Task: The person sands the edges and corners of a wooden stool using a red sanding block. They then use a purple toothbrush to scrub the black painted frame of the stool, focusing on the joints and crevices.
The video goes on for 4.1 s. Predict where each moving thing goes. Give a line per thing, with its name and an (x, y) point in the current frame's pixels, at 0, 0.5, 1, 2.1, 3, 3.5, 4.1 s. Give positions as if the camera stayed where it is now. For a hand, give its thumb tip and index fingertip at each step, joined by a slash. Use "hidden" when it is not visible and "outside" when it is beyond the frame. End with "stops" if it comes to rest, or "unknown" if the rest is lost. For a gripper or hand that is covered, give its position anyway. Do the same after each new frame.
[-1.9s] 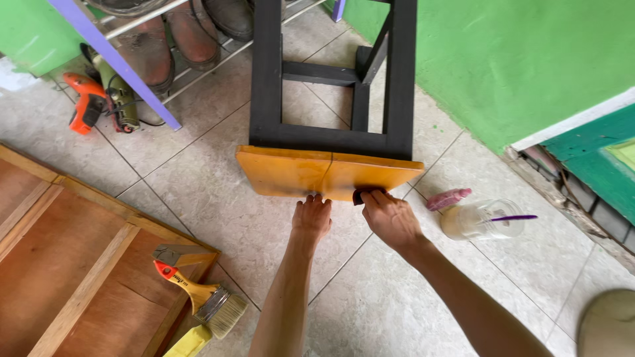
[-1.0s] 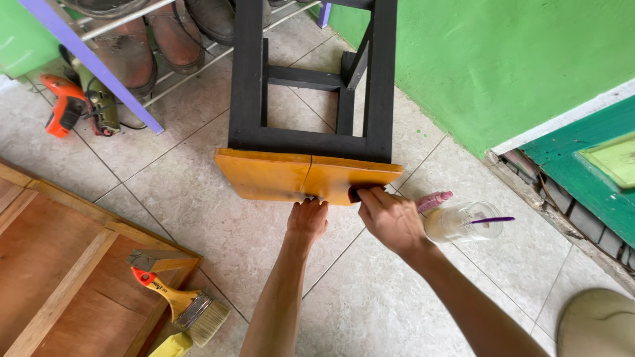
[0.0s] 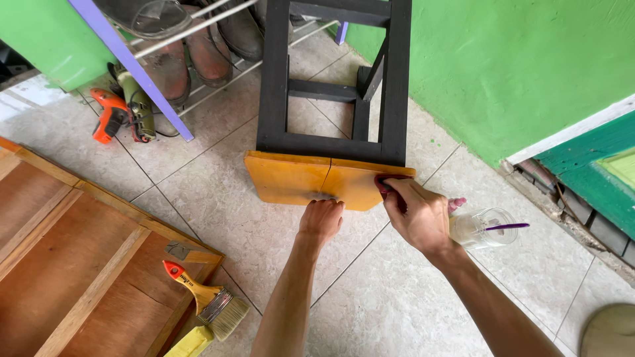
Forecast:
wooden stool with black frame and orange seat: (332, 114) (336, 111) (333, 114) (318, 127) (325, 124) (333, 126) (336, 108)
dark red folded sanding pad: (387, 184) (357, 201) (385, 191) (380, 217) (372, 213) (395, 205) (392, 223)
left hand: (338, 217)/(336, 211) (338, 215)/(335, 210) (345, 218)/(342, 211) (354, 223)/(356, 213) (356, 232)/(352, 224) (361, 209)/(366, 204) (383, 227)/(359, 204)
right hand: (394, 193)/(391, 182) (362, 210)/(361, 201) (391, 197)/(386, 191) (385, 213)/(382, 215) (377, 214)/(379, 211) (401, 194)/(399, 190) (411, 219)/(403, 217)

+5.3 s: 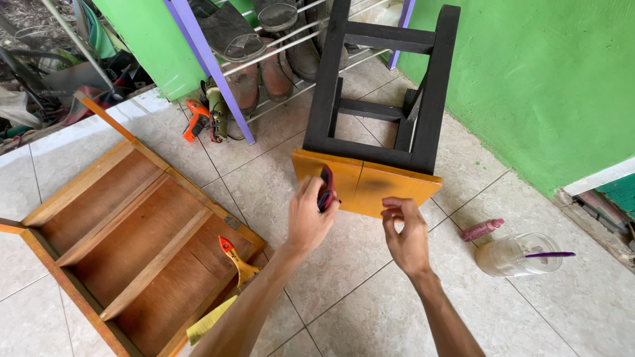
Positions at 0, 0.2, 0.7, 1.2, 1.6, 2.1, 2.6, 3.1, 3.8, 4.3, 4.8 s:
dark red folded sanding pad: (326, 190) (322, 156) (343, 166) (311, 161) (347, 166) (347, 166) (348, 166) (407, 177) (410, 177) (402, 175) (374, 170)
left hand: (334, 195)/(325, 190) (329, 171)/(319, 166) (354, 192)/(361, 159) (325, 178)/(325, 154) (354, 189)/(366, 162) (364, 186)/(366, 158) (357, 190)/(364, 164) (413, 204)/(427, 175) (415, 200)/(431, 174) (412, 201)/(423, 172) (380, 193)/(393, 167)
right hand: (387, 214)/(388, 202) (400, 190)/(400, 180) (378, 177)/(380, 161) (388, 179)/(389, 165) (387, 179)/(388, 164) (388, 177)/(388, 162) (429, 184)/(432, 155) (458, 195)/(449, 179) stops

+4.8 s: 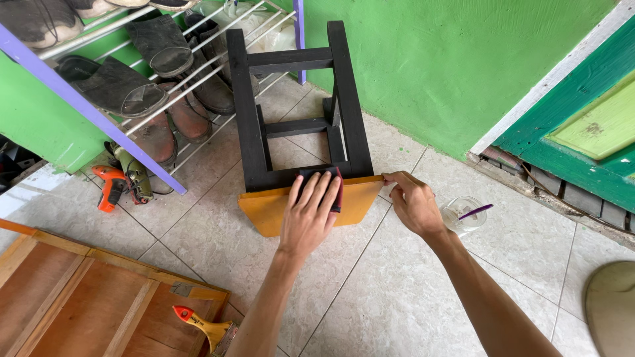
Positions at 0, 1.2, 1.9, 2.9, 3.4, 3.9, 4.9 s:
dark red folded sanding pad: (320, 187) (388, 209) (339, 202) (355, 205) (337, 206) (325, 203) (358, 209)
left hand: (332, 207)/(336, 180) (333, 181)/(328, 175) (316, 193)/(314, 177) (312, 200)/(312, 177) (310, 199)/(304, 177) stops
right hand: (399, 189)/(388, 179) (401, 204)/(400, 204) (335, 210)/(339, 199) (359, 199)/(364, 194) (336, 208)/(340, 200) (327, 199)/(330, 190) (356, 205)/(359, 200)

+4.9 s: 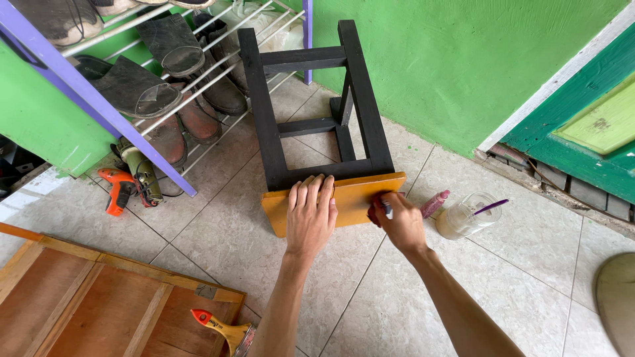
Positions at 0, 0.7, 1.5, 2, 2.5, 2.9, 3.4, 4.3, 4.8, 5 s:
dark red folded sanding pad: (378, 209) (368, 210) (364, 205) (375, 206) (362, 204) (348, 206) (368, 208) (289, 224) (309, 193) (322, 195)
left hand: (333, 200)/(329, 177) (333, 200)/(329, 177) (334, 201)/(330, 179) (334, 201)/(329, 178) (333, 199)/(328, 178) (332, 202)/(328, 179) (317, 200)/(309, 179) (290, 222)/(285, 214) (323, 206)/(319, 186) (332, 211)/(333, 181)
right hand: (376, 205)/(378, 201) (365, 214)/(370, 205) (365, 202)/(371, 194) (377, 199)/(384, 191) (364, 198)/(373, 188) (348, 200)/(356, 192) (370, 199)/(378, 191) (333, 205)/(333, 197) (349, 187)/(342, 176) (350, 189)/(341, 180)

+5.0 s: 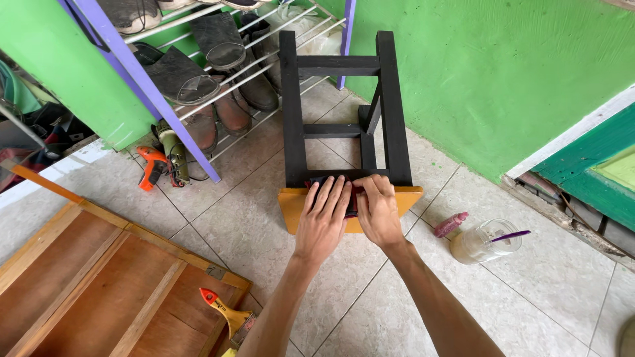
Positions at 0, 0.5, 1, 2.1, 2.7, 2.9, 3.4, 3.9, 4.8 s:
dark red folded sanding pad: (335, 196) (309, 196) (331, 196) (373, 193) (395, 195) (382, 195) (403, 196) (376, 179) (329, 184)
left hand: (344, 214)/(348, 184) (324, 210)/(323, 185) (340, 212)/(342, 186) (380, 212)/(387, 188) (399, 217)/(415, 189) (387, 215)/(393, 184) (409, 211)/(417, 184) (372, 173)/(372, 189) (326, 188)/(328, 171)
right hand: (363, 194)/(355, 184) (364, 197)/(355, 186) (366, 196)/(357, 184) (441, 197)/(433, 187) (434, 198)/(426, 190) (433, 200)/(427, 194) (435, 204)/(426, 194) (437, 194)/(428, 184) (363, 198)/(361, 186)

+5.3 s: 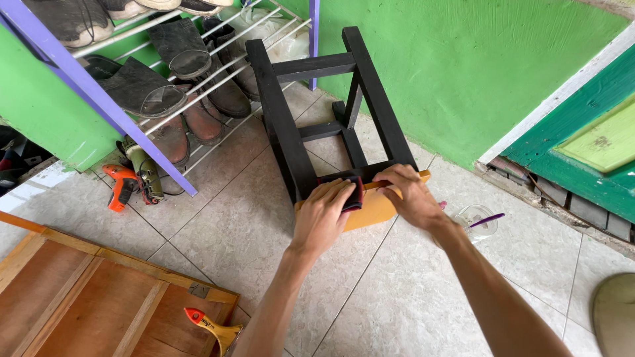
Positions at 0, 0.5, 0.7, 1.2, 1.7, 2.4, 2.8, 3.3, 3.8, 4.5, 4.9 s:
wooden stool with black frame and orange seat: (335, 137) (333, 138) (335, 140) (343, 140) (352, 139) (341, 143) (334, 141) (333, 148) (329, 143) (331, 144) (335, 146)
dark red folded sanding pad: (344, 190) (360, 194) (363, 198) (370, 194) (372, 195) (322, 210) (315, 217) (314, 239) (322, 241) (310, 249) (315, 251)
left hand: (343, 205)/(350, 183) (363, 204)/(359, 185) (361, 204)/(363, 185) (366, 205)/(377, 181) (373, 213)/(377, 182) (317, 228)/(331, 202) (318, 231)/(305, 205) (318, 247)/(313, 229) (329, 254)/(319, 227) (312, 256)/(308, 237) (320, 253)/(311, 234)
right hand: (382, 197)/(377, 185) (390, 192)/(386, 179) (390, 192)/(387, 179) (392, 187)/(387, 170) (396, 191)/(387, 169) (396, 197)/(389, 177) (351, 226)/(355, 218) (345, 234)/(348, 229) (347, 236)/(349, 231) (348, 239)/(351, 231) (357, 248)/(359, 238)

